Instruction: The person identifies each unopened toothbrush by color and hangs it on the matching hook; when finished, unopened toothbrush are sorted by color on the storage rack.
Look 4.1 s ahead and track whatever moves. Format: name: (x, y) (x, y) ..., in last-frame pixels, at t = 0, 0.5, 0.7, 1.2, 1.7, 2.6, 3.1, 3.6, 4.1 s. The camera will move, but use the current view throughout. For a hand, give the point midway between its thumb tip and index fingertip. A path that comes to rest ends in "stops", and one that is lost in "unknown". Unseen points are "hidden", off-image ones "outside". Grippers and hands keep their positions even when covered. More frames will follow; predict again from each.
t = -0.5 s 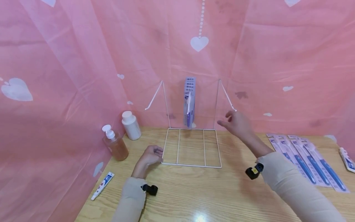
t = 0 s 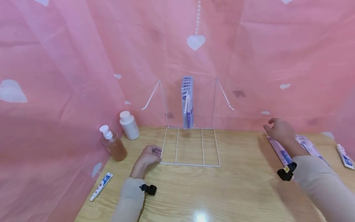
packaged blue toothbrush: (281, 154) (281, 154) (280, 153) (279, 151) (273, 133) (251, 128) (242, 134) (228, 124) (220, 109)
right hand: (272, 125) (282, 139) (280, 140) (280, 136) (277, 115) (253, 114) (242, 119) (235, 111) (230, 102)

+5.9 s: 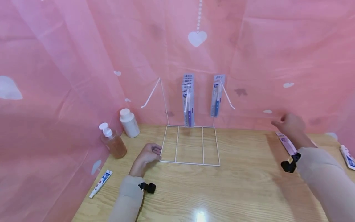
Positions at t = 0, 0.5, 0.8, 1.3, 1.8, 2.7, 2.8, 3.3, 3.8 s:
packaged blue toothbrush: (290, 147) (292, 152) (293, 155) (295, 149) (288, 138) (249, 136) (247, 137) (237, 132) (225, 115)

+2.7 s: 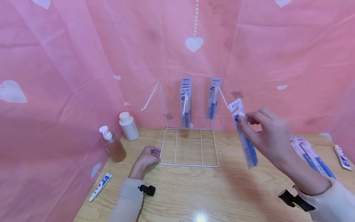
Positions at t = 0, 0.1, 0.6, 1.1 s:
packaged blue toothbrush: (244, 134) (242, 135) (233, 131) (221, 116)
right hand: (247, 120) (245, 121) (237, 117) (230, 106)

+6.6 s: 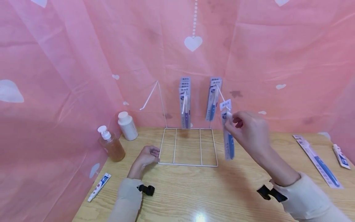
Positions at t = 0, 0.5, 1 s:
packaged blue toothbrush: (228, 130) (219, 116) (214, 107)
right hand: (236, 120) (229, 107) (225, 99)

